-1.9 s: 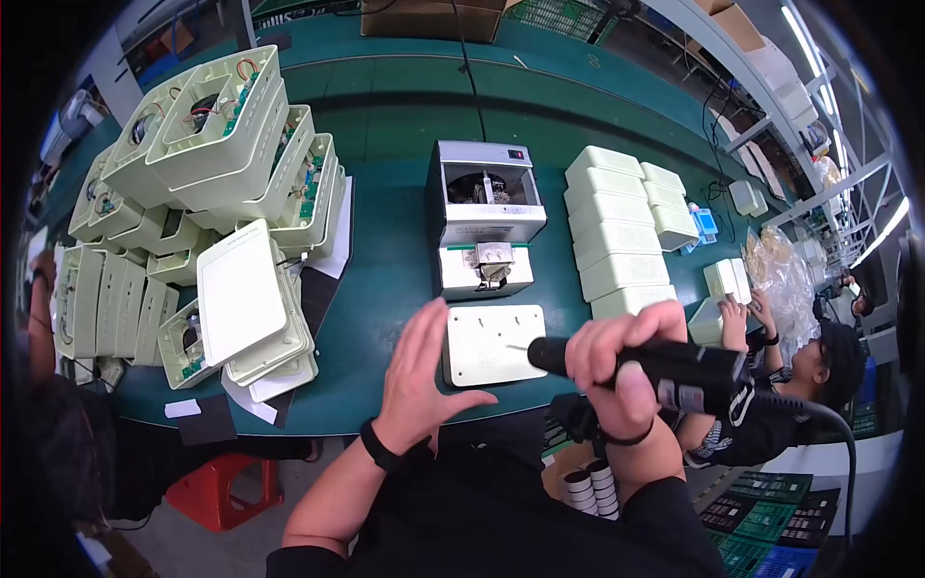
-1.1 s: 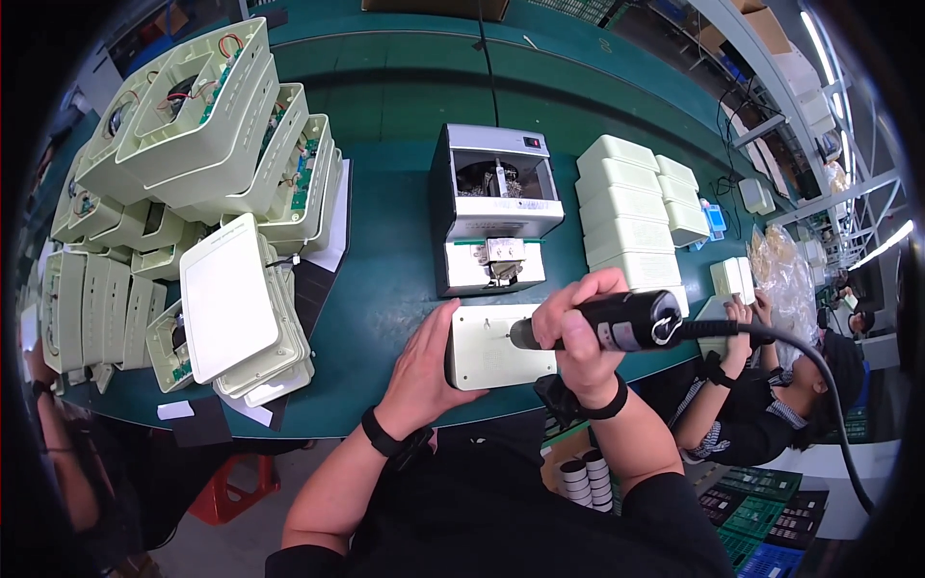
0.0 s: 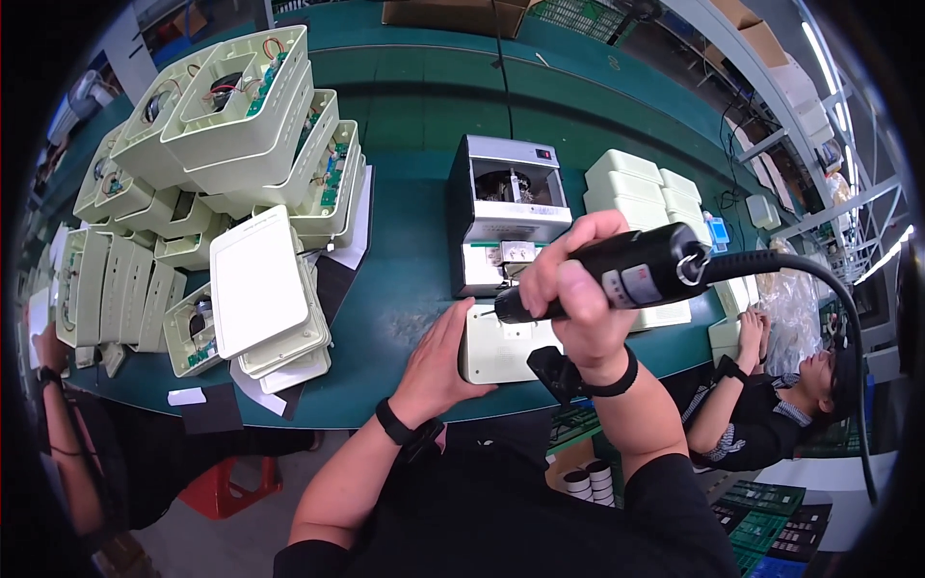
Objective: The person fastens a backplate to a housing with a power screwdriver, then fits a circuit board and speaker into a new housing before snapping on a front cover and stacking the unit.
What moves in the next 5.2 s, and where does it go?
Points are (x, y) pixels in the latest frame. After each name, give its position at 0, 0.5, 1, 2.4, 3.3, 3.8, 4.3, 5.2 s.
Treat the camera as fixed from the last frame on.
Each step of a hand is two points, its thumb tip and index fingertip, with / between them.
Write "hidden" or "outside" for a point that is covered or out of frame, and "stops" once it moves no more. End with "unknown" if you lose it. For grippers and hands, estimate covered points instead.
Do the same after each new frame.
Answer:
black power screwdriver: (607, 276) (546, 279) (554, 274) (606, 368) (547, 384) (620, 233) (681, 381) (646, 373)
right hand: (555, 263)/(572, 236) (499, 277)/(524, 254) (488, 281)/(513, 249) (565, 376)/(581, 327) (487, 388)/(509, 355) (580, 211)/(598, 195) (668, 379)/(679, 344) (620, 365)/(635, 341)

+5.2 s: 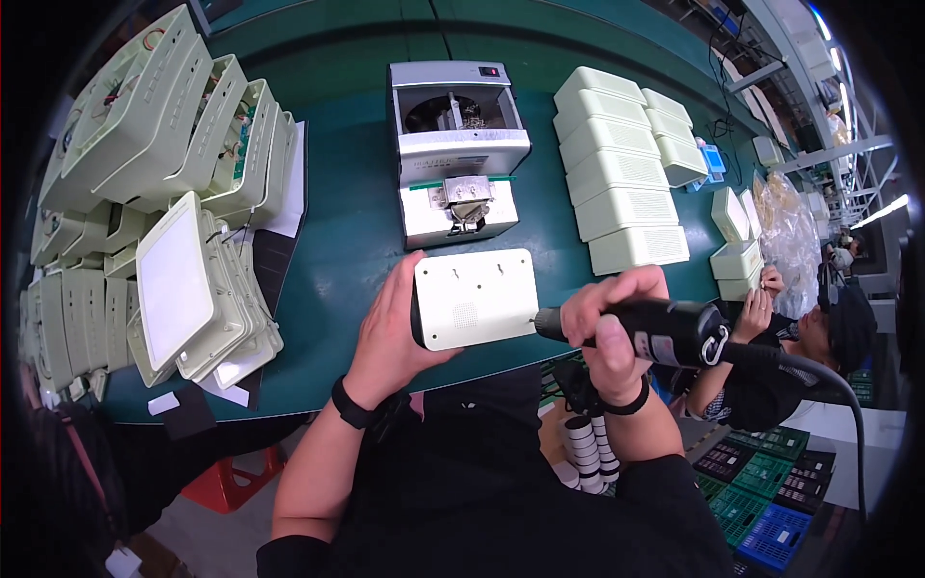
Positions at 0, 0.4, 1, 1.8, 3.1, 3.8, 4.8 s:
black power screwdriver: (636, 329) (657, 313) (568, 315) (694, 344) (725, 285) (706, 389) (597, 284)
closed pale green housing with backplate: (476, 299) (454, 327) (445, 296) (627, 280) (687, 248) stops
closed pale green housing: (637, 249) (637, 249) (637, 249) (637, 249) (693, 219) stops
closed pale green housing: (627, 211) (627, 211) (627, 211) (627, 211) (687, 191) stops
left hand: (459, 344)/(420, 252) (423, 334)/(402, 292) (398, 341)/(360, 275) (585, 310)/(579, 254) (669, 270)/(667, 199) (361, 569)/(337, 554) (266, 395)/(183, 408)
right hand: (602, 321)/(620, 288) (603, 294)/(614, 270) (523, 306)/(532, 291) (655, 323)/(663, 316) (685, 270)/(713, 259) (675, 387)/(669, 362) (578, 233)/(583, 230)

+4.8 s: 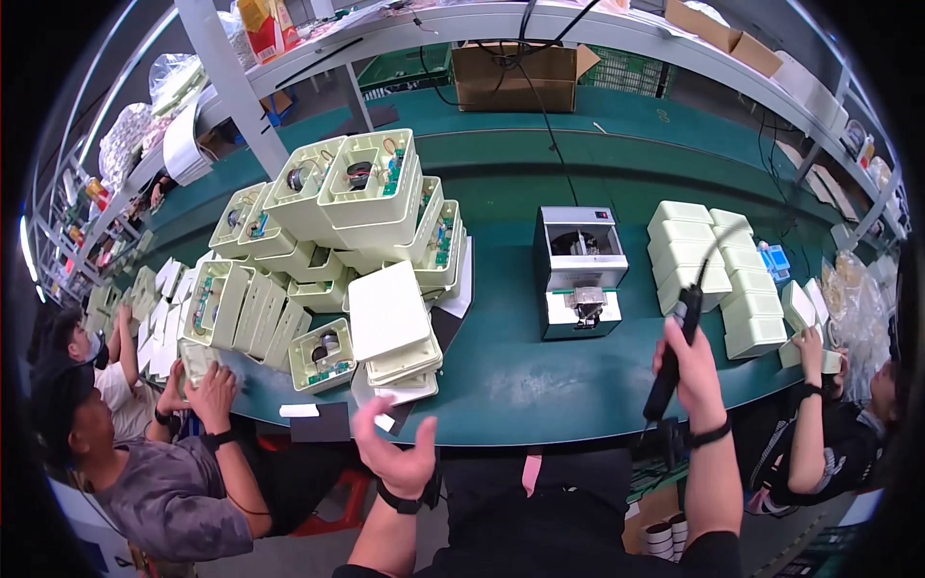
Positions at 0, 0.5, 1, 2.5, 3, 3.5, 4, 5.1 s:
black power screwdriver: (673, 354) (634, 285) stops
pale green housing with speaker and circuit board: (322, 357) (322, 357) (322, 357) (527, 433) (552, 383) (556, 405) (554, 400) (559, 392)
front cover with white panel: (389, 308) (389, 308) (389, 308) (425, 289) (570, 423) (531, 478) (537, 467) (558, 480)
left hand: (428, 411)/(362, 395) (322, 379)/(302, 367) (310, 359)/(293, 349) (512, 474)/(470, 404) (534, 482)/(510, 399) (510, 501)/(515, 474) (512, 467)/(525, 441) (542, 499)/(535, 476)
right hand: (666, 328)/(670, 328) (636, 283)/(649, 252) (649, 304)/(662, 263) (480, 307)/(478, 261) (616, 430)/(603, 384) (589, 471)/(578, 445) (596, 402)/(597, 390) (605, 408)/(600, 411)

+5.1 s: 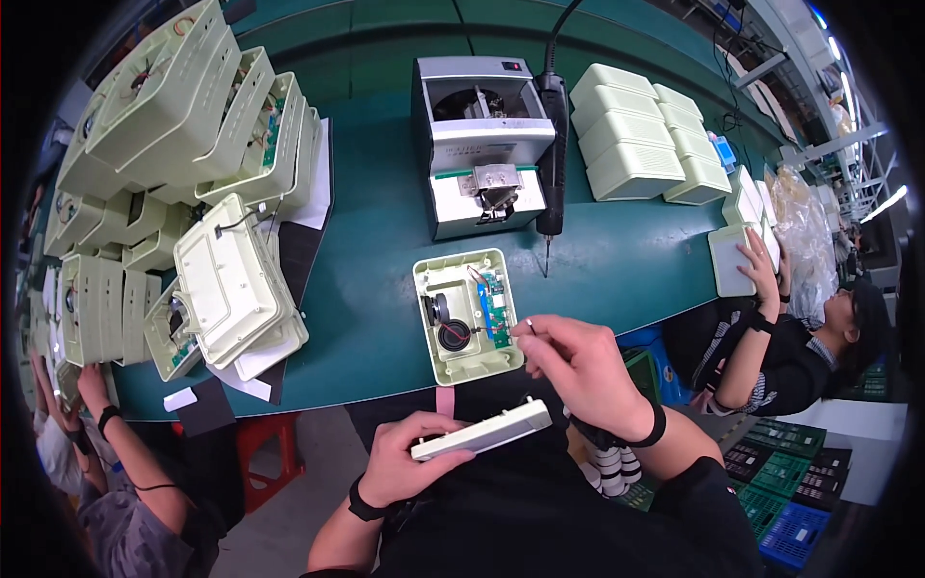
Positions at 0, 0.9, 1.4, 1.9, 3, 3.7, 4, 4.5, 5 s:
front cover with white panel: (481, 431) (499, 426) (501, 414) (502, 417) (499, 322) (515, 304) (540, 283) (487, 310) (481, 306)
left hand: (468, 457)/(452, 427) (481, 443)/(473, 420) (484, 437)/(474, 408) (486, 440)/(477, 412) (468, 328)/(454, 283) (498, 278)/(471, 228) (535, 381)/(524, 335) (516, 389)/(502, 369) (519, 384)/(502, 376)
right hand: (529, 337)/(521, 339) (523, 342)/(527, 352) (523, 331)/(532, 343) (519, 337)/(535, 353) (522, 348)/(518, 299) (552, 374)/(492, 242) (557, 377)/(526, 215) (524, 375)/(462, 257) (522, 375)/(451, 262)

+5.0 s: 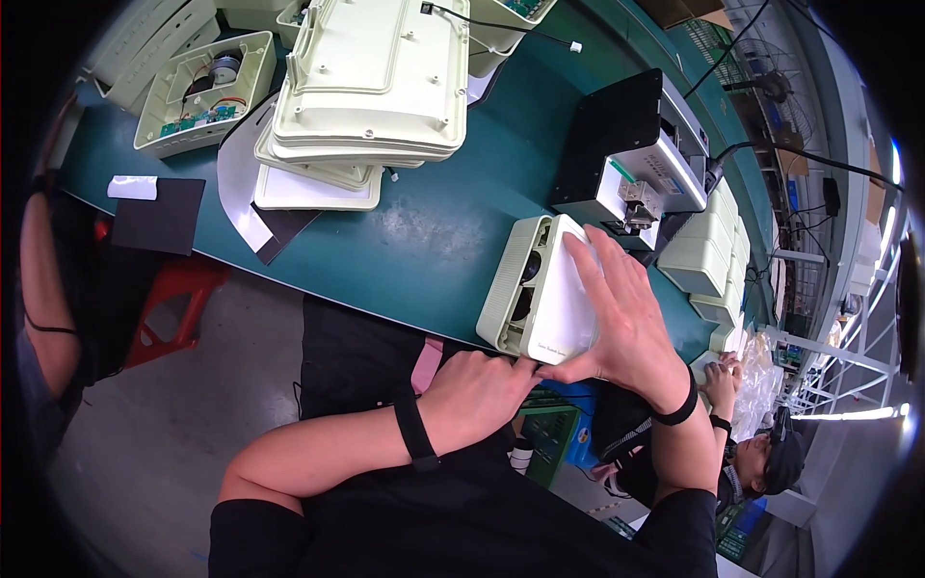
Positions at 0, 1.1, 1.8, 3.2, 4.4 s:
pale green housing with speaker and circuit board: (523, 286) (523, 286) (513, 292) (525, 220) (494, 214)
front cover with white panel: (565, 292) (555, 288) (543, 287) hidden hidden
left hand: (534, 381)/(517, 364) (477, 435)/(492, 378) (543, 294)/(551, 221) (428, 300)/(397, 232) (355, 360)/(343, 299)
right hand: (550, 374)/(573, 237) (527, 364)/(562, 235) (549, 306)/(584, 271) (504, 276)/(544, 211) (564, 209)/(560, 131)

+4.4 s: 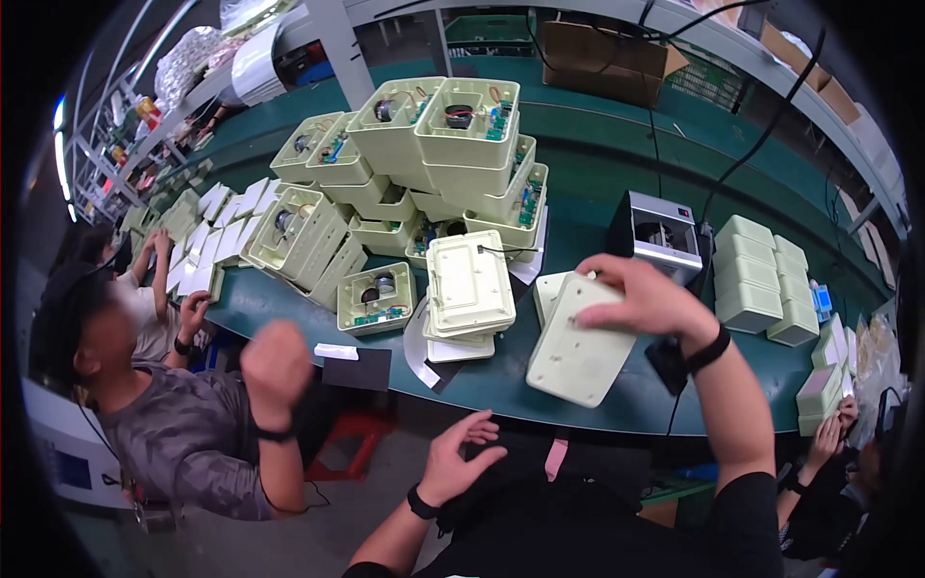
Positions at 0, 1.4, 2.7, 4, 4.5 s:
closed pale green housing with backplate: (582, 340) (586, 295) stops
pale green housing with speaker and circuit board: (377, 299) (363, 351) (633, 395) stops
front cover with white panel: (470, 282) (472, 280) (491, 268) (473, 275) (527, 437)
left hand: (497, 449)/(486, 411) (368, 382)/(358, 375) (491, 455)/(484, 446) (449, 310)/(434, 293) (496, 428)/(542, 423)
right hand: (577, 325)/(573, 279) (521, 341)/(504, 305) (678, 382)/(689, 353) (499, 297)/(519, 272) (580, 450)/(574, 430)

